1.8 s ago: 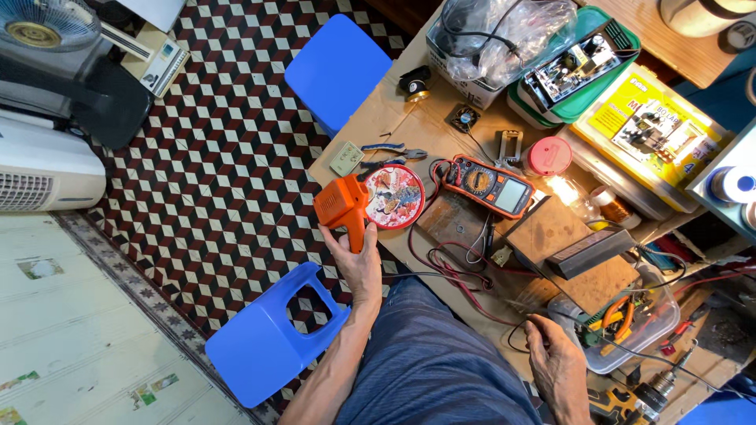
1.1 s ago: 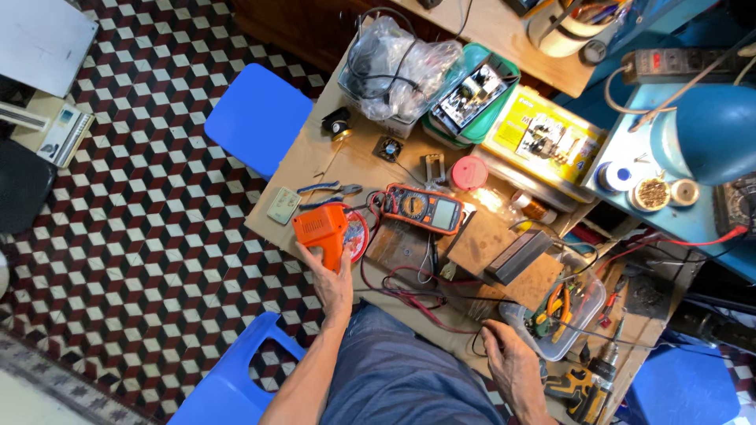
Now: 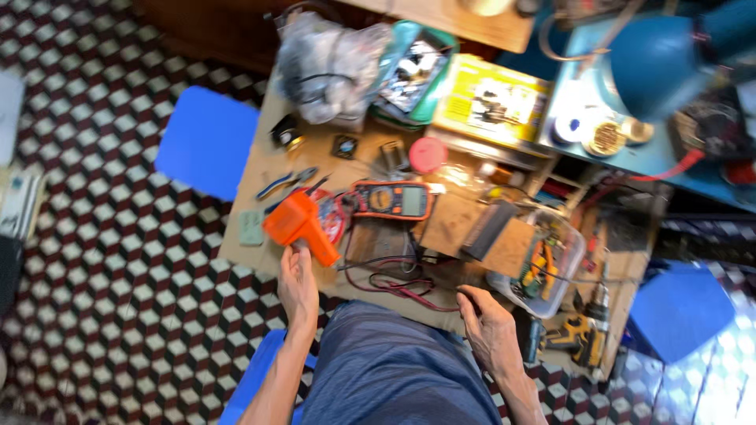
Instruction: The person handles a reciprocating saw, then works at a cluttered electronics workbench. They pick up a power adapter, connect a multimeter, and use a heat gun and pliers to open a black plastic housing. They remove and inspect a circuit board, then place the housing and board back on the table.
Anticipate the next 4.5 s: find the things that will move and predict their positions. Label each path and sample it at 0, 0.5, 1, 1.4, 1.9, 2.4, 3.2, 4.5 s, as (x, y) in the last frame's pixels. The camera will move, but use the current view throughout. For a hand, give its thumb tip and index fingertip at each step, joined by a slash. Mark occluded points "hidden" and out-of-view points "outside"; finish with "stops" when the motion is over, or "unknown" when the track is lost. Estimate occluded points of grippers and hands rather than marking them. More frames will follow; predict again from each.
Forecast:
black adapter housing base: (491, 231) (509, 214) (479, 212) (488, 217) (489, 217) (493, 214) (503, 214) (497, 223)
black adapter housing cover: (482, 228) (503, 211) (468, 205) (479, 211) (478, 212) (483, 210) (491, 209) (484, 224)
left hand: (315, 242)/(310, 240) (517, 229)/(504, 203) (485, 192)/(488, 204) (504, 216)/(498, 204) (507, 218)/(494, 203) (508, 213)/(499, 202) (513, 215)/(491, 201) (490, 233)/(482, 218)
right hand: (461, 299)/(463, 287) (529, 296)/(525, 288) (550, 277)/(556, 270) (560, 265)/(561, 264) (553, 236)/(555, 236) (545, 278)/(556, 271) (559, 280)/(581, 265) outside

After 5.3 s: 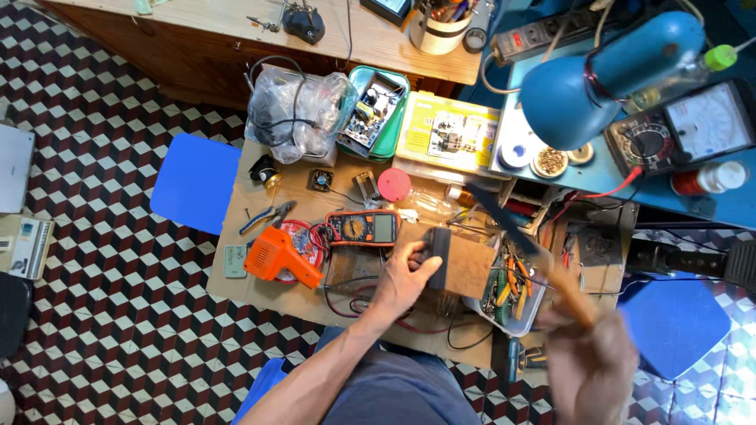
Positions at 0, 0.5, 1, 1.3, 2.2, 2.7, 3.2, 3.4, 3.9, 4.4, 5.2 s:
black adapter housing base: (441, 257) (435, 268) (434, 274) (430, 276) (432, 274) (432, 272) (443, 280) (443, 280) (443, 280) (443, 280) (458, 292)
black adapter housing cover: (431, 254) (423, 263) (425, 270) (421, 272) (424, 271) (422, 268) (408, 268) (408, 267) (406, 266) (402, 263) hidden
adapter circuit board: hidden hidden hidden hidden hidden hidden (445, 276) (445, 276) (445, 276) (445, 276) (461, 286)
knife with orange handle: (537, 256) (498, 321) (450, 284) (439, 281) (466, 282) (450, 274) (480, 292) (482, 307) (454, 329) (396, 284) (520, 323)
left hand: (438, 263)/(424, 246) (433, 296)/(420, 228) (429, 312)/(433, 237) (425, 311)/(433, 239) (423, 313)/(434, 235) (419, 306)/(429, 235) (393, 298)/(404, 229) (391, 298)/(402, 230) (390, 298)/(399, 227) (370, 268)/(365, 239) (452, 314)/(430, 276)
right hand: (581, 317)/(568, 300) (490, 314)/(474, 296) (452, 299)/(460, 276) (441, 294)/(446, 266) (442, 285)/(455, 281) (438, 280)/(441, 276) (466, 292)/(468, 289) (464, 308)/(466, 302) (440, 321)/(446, 313) (387, 290)/(420, 282) (505, 325)/(532, 321)

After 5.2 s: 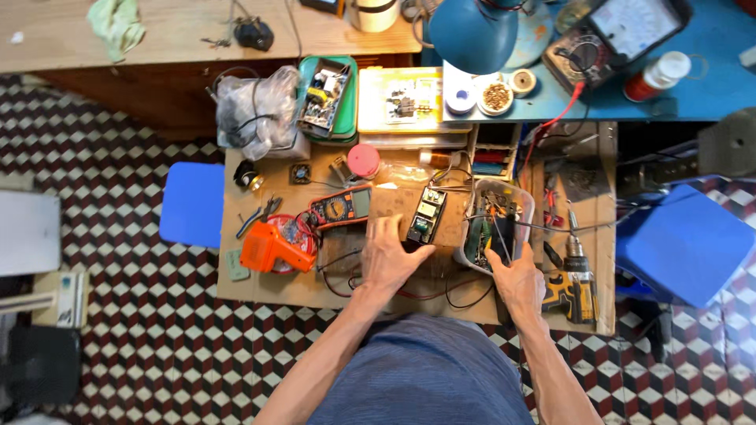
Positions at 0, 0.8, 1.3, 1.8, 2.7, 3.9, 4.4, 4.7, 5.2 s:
black adapter housing base: (424, 221) (441, 168) (447, 153) (451, 155) (451, 159) (441, 175) (439, 179) (440, 179) (446, 183)
adapter circuit board: (426, 215) (441, 165) (448, 152) (452, 154) (452, 158) (442, 174) (444, 176) (445, 177) (450, 180)
knife with orange handle: (506, 248) (484, 179) (488, 174) (489, 177) (487, 182) (478, 193) (481, 200) stops
left hand: (427, 246)/(398, 214) (425, 187)/(417, 161) (430, 173)/(422, 140) (430, 175)/(420, 143) (429, 176)/(422, 145) (414, 183)/(411, 171) (435, 188)/(423, 164) (440, 193)/(426, 164) (448, 196)/(435, 168)
right hand: (490, 252)/(519, 244) (467, 166)/(463, 177) (473, 163)/(469, 167) (471, 163)/(471, 168) (470, 170)/(470, 174) (465, 183)/(469, 190) (472, 185)/(461, 189) (473, 187)/(461, 190) (475, 185)/(469, 198)

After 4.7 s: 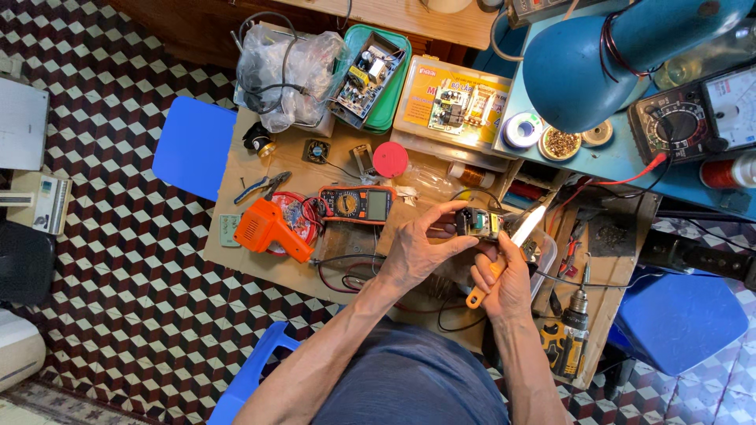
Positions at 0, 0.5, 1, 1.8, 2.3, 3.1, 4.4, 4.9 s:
black adapter housing base: (475, 226) (480, 233) (481, 238) (478, 235) (475, 228) (467, 229) (440, 237) (444, 247)
adapter circuit board: (481, 223) (485, 230) (484, 234) (483, 230) (479, 225) (468, 224) (442, 234) (446, 244)
knife with orange handle: (508, 253) (507, 253) (503, 253) (515, 254) (524, 254) (523, 258) (501, 262) (509, 255)
left hand: (471, 243)/(464, 203) (480, 254)/(474, 216) (484, 260)/(476, 221) (477, 257)/(469, 218) (458, 239)/(452, 210) (434, 230)/(435, 211) (408, 239)/(410, 219) (402, 229)/(425, 229)
right hand: (505, 235)/(491, 234) (507, 233)/(497, 245) (505, 232)/(490, 237) (512, 232)/(500, 239) (509, 234)/(506, 221) (512, 245)/(511, 222) (480, 255)/(473, 234) (491, 247)/(477, 232)

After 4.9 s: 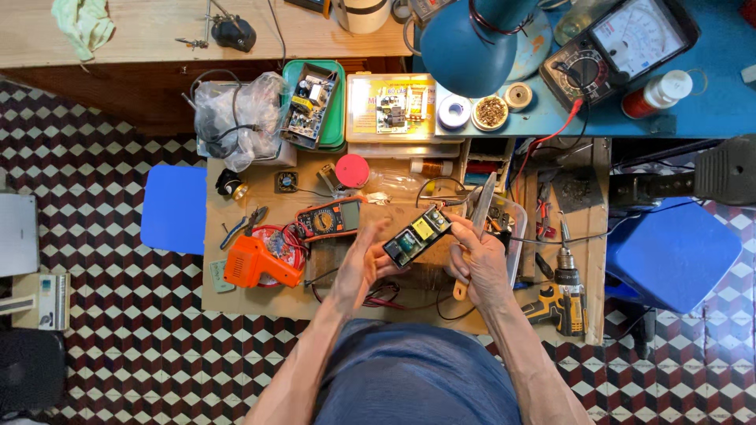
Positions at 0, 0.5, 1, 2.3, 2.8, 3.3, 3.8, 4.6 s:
black adapter housing base: (416, 238) (394, 252) (389, 253) (404, 231) (405, 230) (416, 228) (408, 226) (413, 229)
adapter circuit board: (417, 235) (402, 241) (414, 238) (418, 220) (419, 219) (433, 219) (426, 215) (420, 223)
knife with orange handle: (476, 230) (421, 248) (443, 245) (461, 225) (462, 227) (458, 230) stops
left hand: (372, 231)/(396, 227) (398, 221)/(414, 247) (391, 225)/(410, 244) (400, 238)/(414, 208) (406, 243)/(417, 208) (413, 251)/(417, 205) (411, 246)/(407, 207) (418, 247)/(406, 211)
right hand: (457, 227)/(443, 217) (432, 253)/(416, 222) (451, 252)/(436, 218) (433, 243)/(442, 230) (432, 244)/(441, 230) (434, 251)/(438, 226) (434, 244)/(446, 224) (433, 245)/(433, 223)

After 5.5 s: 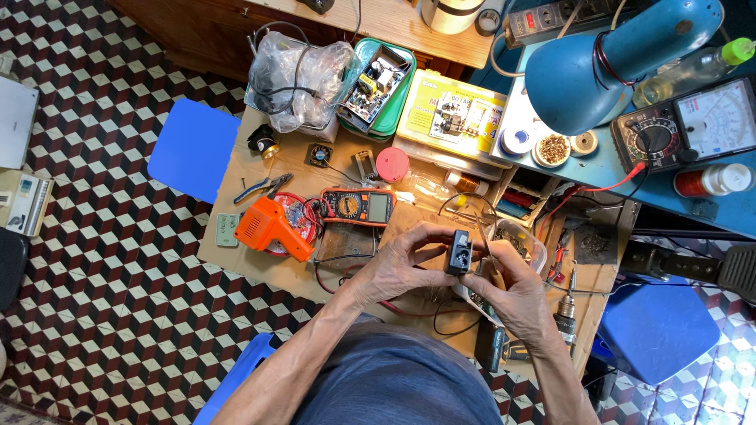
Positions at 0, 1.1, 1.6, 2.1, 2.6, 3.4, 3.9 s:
black adapter housing base: (456, 253) (468, 226) (518, 193) (508, 195) (503, 196) (472, 194) (478, 194)
adapter circuit board: (463, 253) (482, 231) (526, 194) (516, 196) (510, 198) (490, 194) (497, 195)
knife with orange handle: (491, 262) (504, 243) (543, 194) (531, 202) (527, 203) (509, 196) (522, 202)
left hand: (451, 283)/(460, 238) (466, 244)/(473, 206) (510, 210)/(524, 179) (500, 203)/(516, 178) (494, 207)/(513, 177) (474, 204)/(463, 167) (481, 207)/(467, 170)
right hand: (464, 283)/(472, 248) (483, 255)/(497, 221) (522, 213)/(534, 189) (516, 216)/(527, 191) (510, 215)/(518, 190) (488, 213)/(509, 194) (496, 216)/(518, 197)

